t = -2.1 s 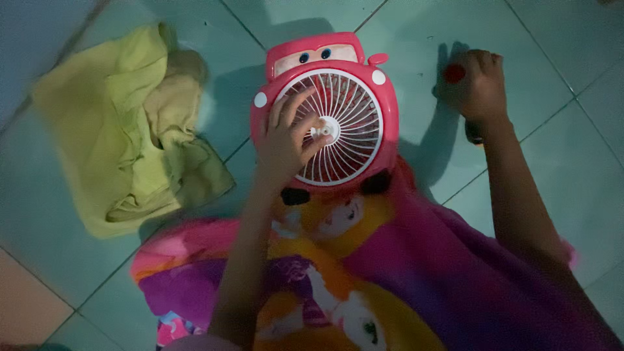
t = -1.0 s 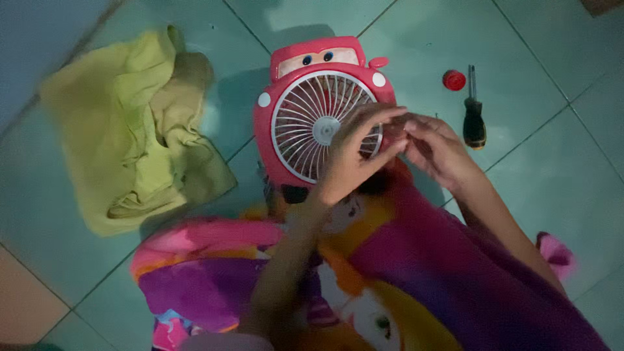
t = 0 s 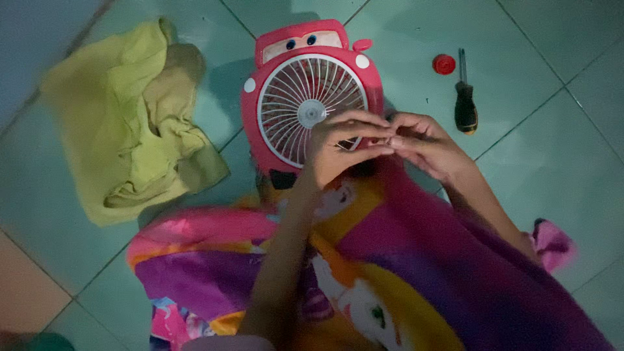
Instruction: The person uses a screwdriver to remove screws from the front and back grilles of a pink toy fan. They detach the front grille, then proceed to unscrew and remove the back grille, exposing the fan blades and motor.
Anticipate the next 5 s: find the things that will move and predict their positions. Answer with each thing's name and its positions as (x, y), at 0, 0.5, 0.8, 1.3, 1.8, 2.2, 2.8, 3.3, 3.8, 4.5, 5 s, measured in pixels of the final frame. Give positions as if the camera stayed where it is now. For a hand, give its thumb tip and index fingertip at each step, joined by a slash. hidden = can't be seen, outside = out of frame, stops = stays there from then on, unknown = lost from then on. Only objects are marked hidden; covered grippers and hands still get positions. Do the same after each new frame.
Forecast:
black and orange screwdriver: (465, 98) (465, 98) (463, 92) (500, 102) (384, 130) (377, 143) (380, 145) (387, 145) (386, 149) (391, 149) (393, 148)
small metal screw: (389, 139) (390, 130) hidden hidden hidden hidden (331, 132) (324, 139) (334, 144) (336, 144) (340, 143)
left hand: (387, 149)/(389, 130) (386, 140)/(382, 129) (370, 134)/(361, 128) (352, 140)/(344, 131) (322, 134)/(323, 126) (318, 133)/(320, 124) (320, 134)/(325, 130) (318, 143)/(322, 139) (325, 144)/(327, 146) (327, 145)/(331, 146) (331, 149)/(334, 147)
right hand: (391, 138)/(386, 137) (392, 128)/(385, 130) (453, 105)/(476, 93) (495, 121)/(511, 116) (391, 146)/(418, 129) (383, 172)/(407, 147) (388, 160)/(412, 152) (403, 158)/(421, 151) (398, 162)/(420, 154) (405, 160)/(426, 154) (406, 159)/(431, 154)

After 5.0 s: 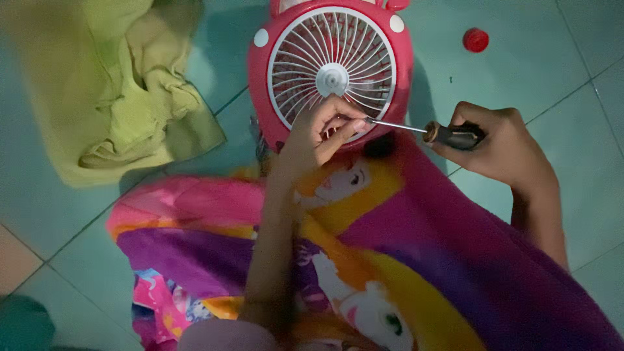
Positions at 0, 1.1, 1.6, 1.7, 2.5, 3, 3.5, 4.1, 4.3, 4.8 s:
black and orange screwdriver: (442, 135) (443, 126) (442, 101) (441, 99) (448, 54) (429, 47) (383, 55) (374, 37) stops
small metal screw: (369, 120) (347, 125) (351, 118) (350, 115) (344, 78) (344, 75) (338, 75) hidden hidden hidden
left hand: (358, 125)/(360, 123) (344, 136)/(339, 123) (345, 128)/(344, 113) (345, 125)/(342, 108) (343, 92)/(333, 61) (345, 86)/(338, 71) stops
right hand: (433, 144)/(462, 141) (455, 136)/(466, 110) (471, 91)/(448, 93) (474, 91)/(450, 90) (443, 50)/(455, 48) (415, 45)/(435, 36) (363, 77)/(373, 43) (366, 52)/(382, 7) stops

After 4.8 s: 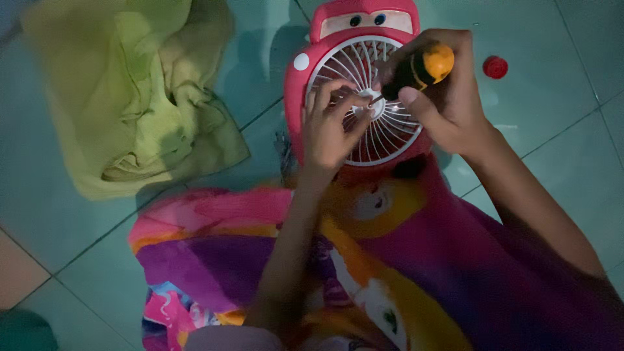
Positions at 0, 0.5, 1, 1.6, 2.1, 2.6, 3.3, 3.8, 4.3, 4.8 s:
black and orange screwdriver: (412, 75) (413, 78) (422, 74) (423, 72) (417, 79) (419, 72) (414, 58) (399, 66) (424, 59) (428, 62)
right hand: (401, 92)/(419, 50) (403, 92)/(423, 54) (413, 88)/(436, 49) (414, 85)/(433, 42) (403, 93)/(426, 49) (400, 83)/(439, 47) (400, 63)/(411, 41) (386, 78)/(403, 38) (410, 62)/(422, 34) (413, 72)/(424, 36)

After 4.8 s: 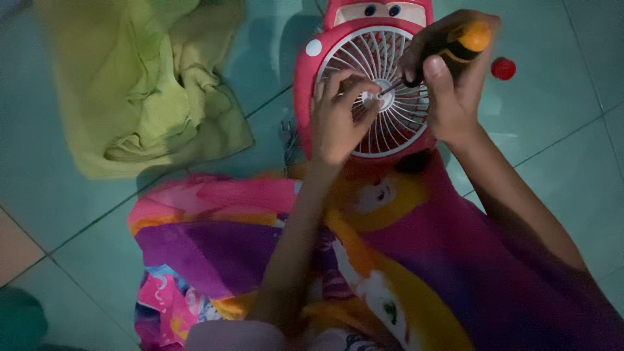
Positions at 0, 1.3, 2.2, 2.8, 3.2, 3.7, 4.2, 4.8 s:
black and orange screwdriver: (444, 56) (430, 64) (436, 65) (442, 56) (425, 61) (413, 83) (416, 90) (407, 106)
left hand: (378, 104)/(373, 90) (380, 106)/(370, 92) (378, 105)/(369, 92) (380, 111)/(357, 62) (376, 115)/(347, 69) (379, 117)/(360, 76) (384, 115)/(378, 99) (382, 120)/(375, 94)
right hand: (429, 64)/(442, 28) (415, 71)/(436, 35) (420, 74)/(438, 41) (410, 57)/(456, 20) (423, 69)/(454, 19) (406, 93)/(429, 56) (428, 102)/(419, 77) (422, 107)/(395, 97)

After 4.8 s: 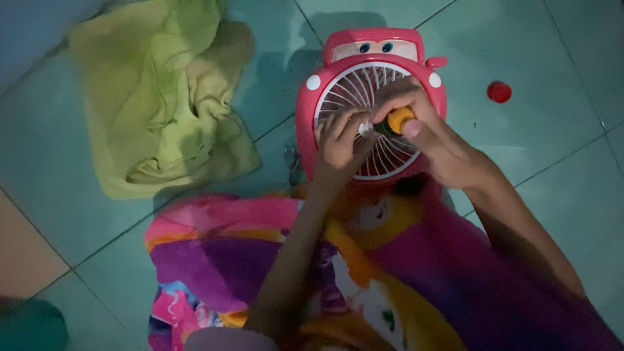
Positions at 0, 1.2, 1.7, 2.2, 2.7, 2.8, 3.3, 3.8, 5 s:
black and orange screwdriver: (392, 123) (407, 98) (394, 99) (383, 107) (399, 88) (394, 88) (381, 100) (382, 124) (390, 127)
left hand: (377, 137)/(369, 114) (401, 131)/(403, 96) (392, 112)/(375, 83) (392, 134)/(388, 89) (389, 111)/(375, 81) (386, 112)/(377, 83) (380, 133)/(386, 103) (372, 150)/(349, 96) (374, 155)/(347, 101)
right hand: (404, 123)/(381, 116) (385, 103)/(420, 79) (369, 85)/(393, 70) (381, 127)/(381, 90) (373, 92)/(402, 69) (377, 111)/(383, 65) (442, 116)/(371, 90) (399, 133)/(417, 127) (397, 139)/(409, 105)

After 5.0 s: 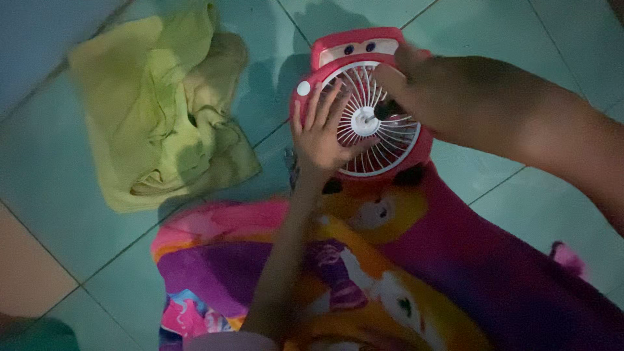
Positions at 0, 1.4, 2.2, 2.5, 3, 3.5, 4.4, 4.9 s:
black and orange screwdriver: hidden (353, 117) (406, 55) (436, 43) (581, 48) (464, 101) (505, 117) (505, 117)
round red cap: (488, 79) (488, 79) (488, 79) (488, 79) (488, 79) (488, 79) (433, 106) (380, 115)
left hand: (374, 146)/(345, 94) (377, 139)/(345, 90) (380, 135)/(347, 89) (379, 139)/(347, 89) (365, 130)/(363, 118) (365, 131)/(362, 122) (381, 140)/(367, 107) (376, 124)/(365, 92)
right hand: (395, 120)/(404, 87) (402, 106)/(429, 91) (402, 127)/(420, 100) (404, 114)/(409, 71) (510, 86)/(554, 53) (431, 117)/(450, 103) (432, 126)/(442, 95) (383, 131)/(377, 102)

